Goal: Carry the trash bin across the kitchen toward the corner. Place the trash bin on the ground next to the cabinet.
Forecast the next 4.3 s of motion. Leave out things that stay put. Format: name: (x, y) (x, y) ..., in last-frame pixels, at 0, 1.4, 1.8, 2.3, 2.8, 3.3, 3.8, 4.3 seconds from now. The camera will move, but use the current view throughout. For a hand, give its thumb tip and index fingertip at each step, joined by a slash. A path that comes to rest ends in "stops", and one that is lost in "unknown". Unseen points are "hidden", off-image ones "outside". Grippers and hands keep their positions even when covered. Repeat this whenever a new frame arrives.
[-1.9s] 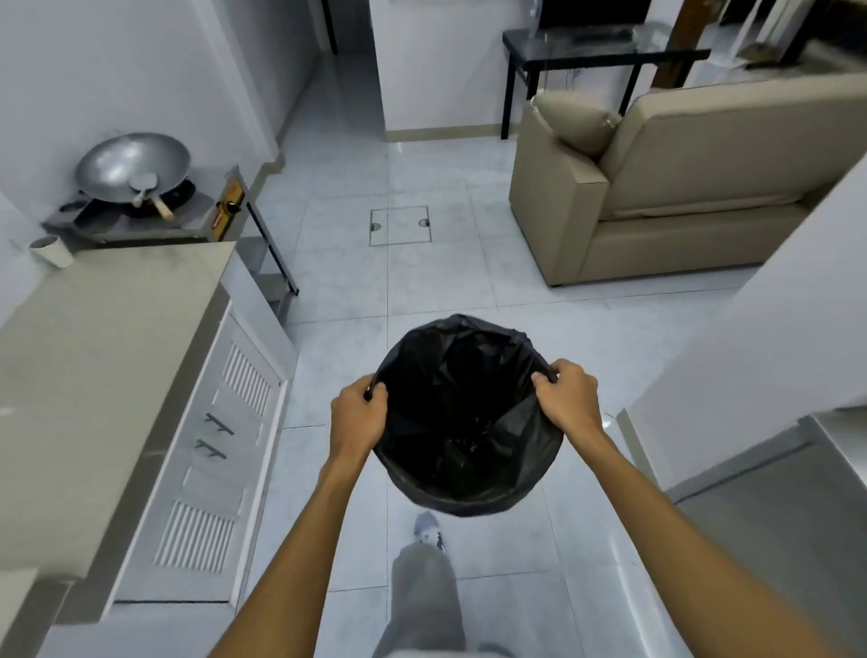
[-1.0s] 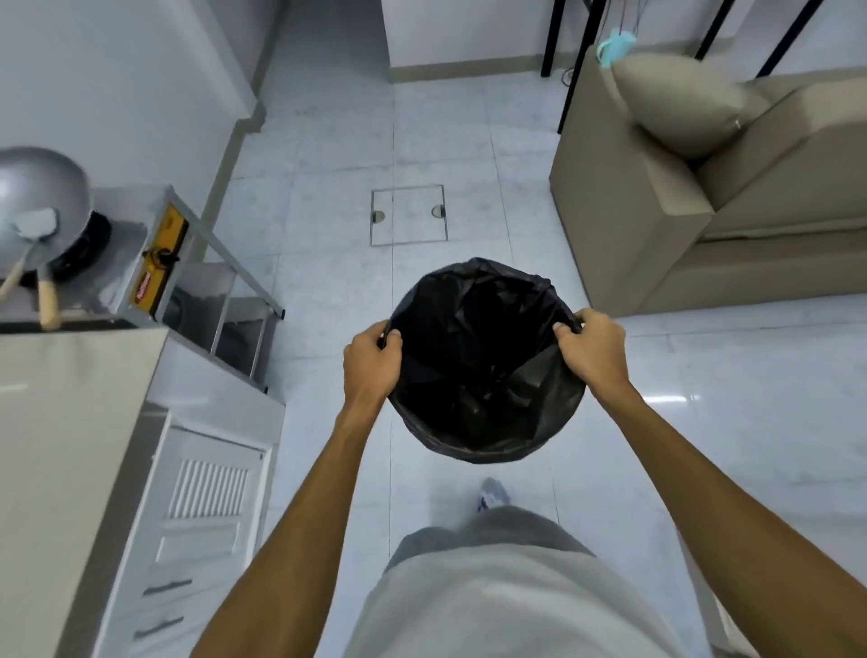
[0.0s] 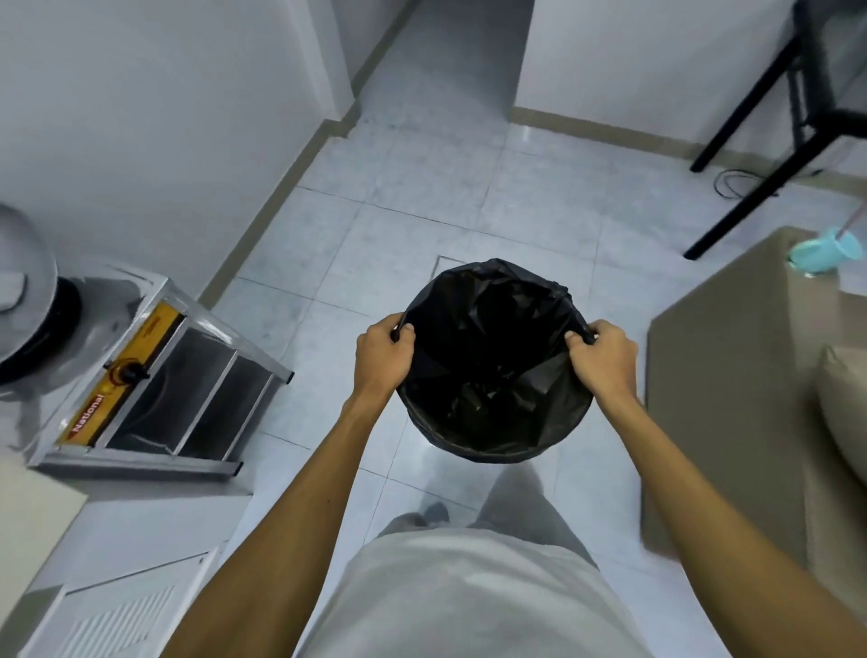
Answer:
white trash bin with black liner: (496, 361) (303, 209) (299, 235) (307, 291) (307, 309) (307, 306) (280, 301) (259, 296)
left hand: (404, 314)/(415, 311) (252, 242)/(248, 248) (263, 270)/(256, 275) (282, 319)/(277, 322) (283, 335)/(277, 335) (300, 324)/(283, 330) (269, 322)/(251, 330) (246, 311)/(226, 318)
right hand: (569, 317)/(572, 324) (308, 159)/(314, 162) (301, 195)/(306, 196) (308, 259)/(312, 259) (311, 280)/(315, 280) (323, 290)/(316, 275) (291, 276)/(283, 266) (267, 268)/(259, 259)

